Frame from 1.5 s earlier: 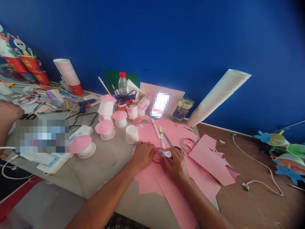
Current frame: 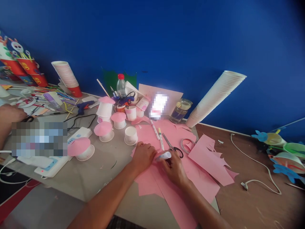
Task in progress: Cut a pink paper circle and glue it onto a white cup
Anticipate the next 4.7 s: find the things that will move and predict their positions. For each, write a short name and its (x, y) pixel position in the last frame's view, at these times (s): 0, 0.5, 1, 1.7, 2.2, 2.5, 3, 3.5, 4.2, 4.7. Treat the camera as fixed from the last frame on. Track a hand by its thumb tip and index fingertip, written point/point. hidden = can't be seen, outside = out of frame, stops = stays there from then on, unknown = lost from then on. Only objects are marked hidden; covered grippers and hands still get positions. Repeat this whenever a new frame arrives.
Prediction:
white glue stick: (164, 156) (174, 153) (168, 153) (172, 151) (168, 155) (165, 158) (169, 155) (176, 149) (170, 156) (165, 157)
pink paper circle: (159, 156) (159, 158) (158, 156) (162, 151) (158, 157) (158, 158) (161, 155) (166, 148) (159, 155) (159, 154)
left hand: (155, 150)/(154, 156) (155, 150)/(153, 155) (157, 150)/(155, 151) (165, 163)/(162, 141) (162, 163)/(160, 158) (162, 163)/(163, 157) (162, 159)/(166, 156) (159, 147)/(160, 147) (155, 148)/(155, 151) (155, 149)/(154, 153)
right hand: (163, 157)/(163, 159) (172, 153)/(171, 152) (166, 152)/(165, 155) (173, 148)/(171, 154) (168, 154)/(167, 154) (164, 159)/(164, 156) (169, 156)/(167, 153) (174, 149)/(172, 148) (169, 156)/(169, 155) (163, 158)/(162, 159)

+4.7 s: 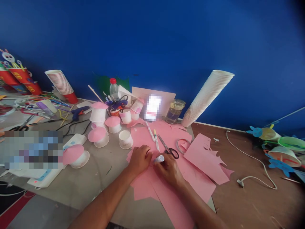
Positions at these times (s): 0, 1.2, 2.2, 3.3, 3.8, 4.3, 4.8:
white glue stick: (159, 160) (169, 153) (164, 158) (162, 158) (168, 156) (159, 161) (169, 157)
pink paper circle: (154, 157) (157, 151) (156, 157) stops
left hand: (150, 152)/(149, 156) (148, 151)/(151, 148) (148, 157)/(154, 150) stops
right hand: (157, 161)/(157, 162) (166, 152)/(166, 154) (161, 159)/(161, 161) (160, 159)/(160, 162) (167, 158)/(167, 161) (159, 162)/(158, 164) (167, 158)/(167, 157)

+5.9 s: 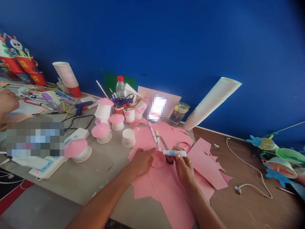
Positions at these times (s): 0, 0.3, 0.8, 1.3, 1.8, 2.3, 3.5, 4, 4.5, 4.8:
white glue stick: (175, 153) (170, 161) (171, 157) (169, 155) (170, 157) (166, 158) (162, 165) (184, 152) (172, 153) (175, 152)
pink paper circle: (158, 160) (158, 159) (166, 157) (161, 155) (158, 157) (158, 161) (156, 163) (157, 162) (161, 160) (162, 157)
left hand: (151, 157)/(156, 149) (152, 155)/(157, 150) (158, 157)/(157, 145) (154, 154)/(158, 147) (149, 156)/(157, 150) (153, 155)/(158, 153) (152, 156)/(159, 154) (151, 155)/(157, 152) (157, 156)/(160, 149) (156, 156)/(160, 146)
right hand: (178, 153)/(172, 152) (170, 159)/(167, 159) (172, 154)/(166, 152) (170, 153)/(166, 152) (170, 158)/(168, 153) (164, 158)/(162, 155) (161, 165)/(163, 171) (181, 153)/(178, 147) (168, 156)/(169, 147) (170, 154)/(174, 146)

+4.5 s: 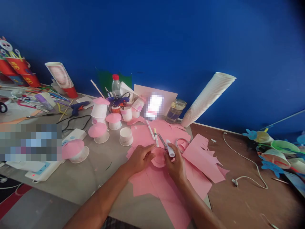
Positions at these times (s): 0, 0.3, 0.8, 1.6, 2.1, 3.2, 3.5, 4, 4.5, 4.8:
white glue stick: (170, 149) (172, 149) (165, 159) (165, 157) (160, 160) (169, 149) (171, 149) (173, 148) (167, 158) (163, 158)
left hand: (155, 153)/(158, 146) (154, 154)/(157, 143) (148, 153)/(155, 148) (149, 154)/(156, 151) (150, 155)/(158, 150) (150, 155)/(157, 147) (154, 155)/(158, 147) (154, 154)/(158, 148) (148, 154)/(155, 147) (149, 155)/(155, 148)
right hand: (166, 153)/(167, 144) (167, 151)/(171, 143) (163, 158)/(161, 156) (163, 157)/(164, 162) (158, 159)/(156, 162) (164, 154)/(166, 144) (167, 152)/(167, 144) (168, 151)/(171, 142) (165, 158)/(163, 156) (160, 158)/(158, 157)

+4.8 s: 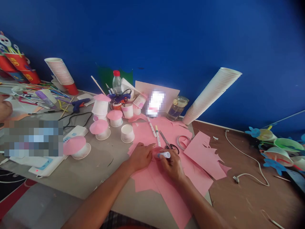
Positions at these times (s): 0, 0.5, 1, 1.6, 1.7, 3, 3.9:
white glue stick: (164, 155) (161, 156) (164, 154) (167, 154) (163, 155) (174, 144) (176, 144)
left hand: (150, 152)/(157, 145) (151, 151)/(157, 145) (151, 151)/(157, 146) (150, 151)/(157, 146) (151, 151)/(157, 145) (150, 151)/(157, 145) (158, 152)/(159, 143)
right hand: (161, 155)/(159, 154) (159, 156)/(157, 156) (162, 154)/(161, 157) (164, 154)/(162, 155) (161, 155)/(158, 155) (170, 148)/(171, 140) (170, 148)/(173, 140)

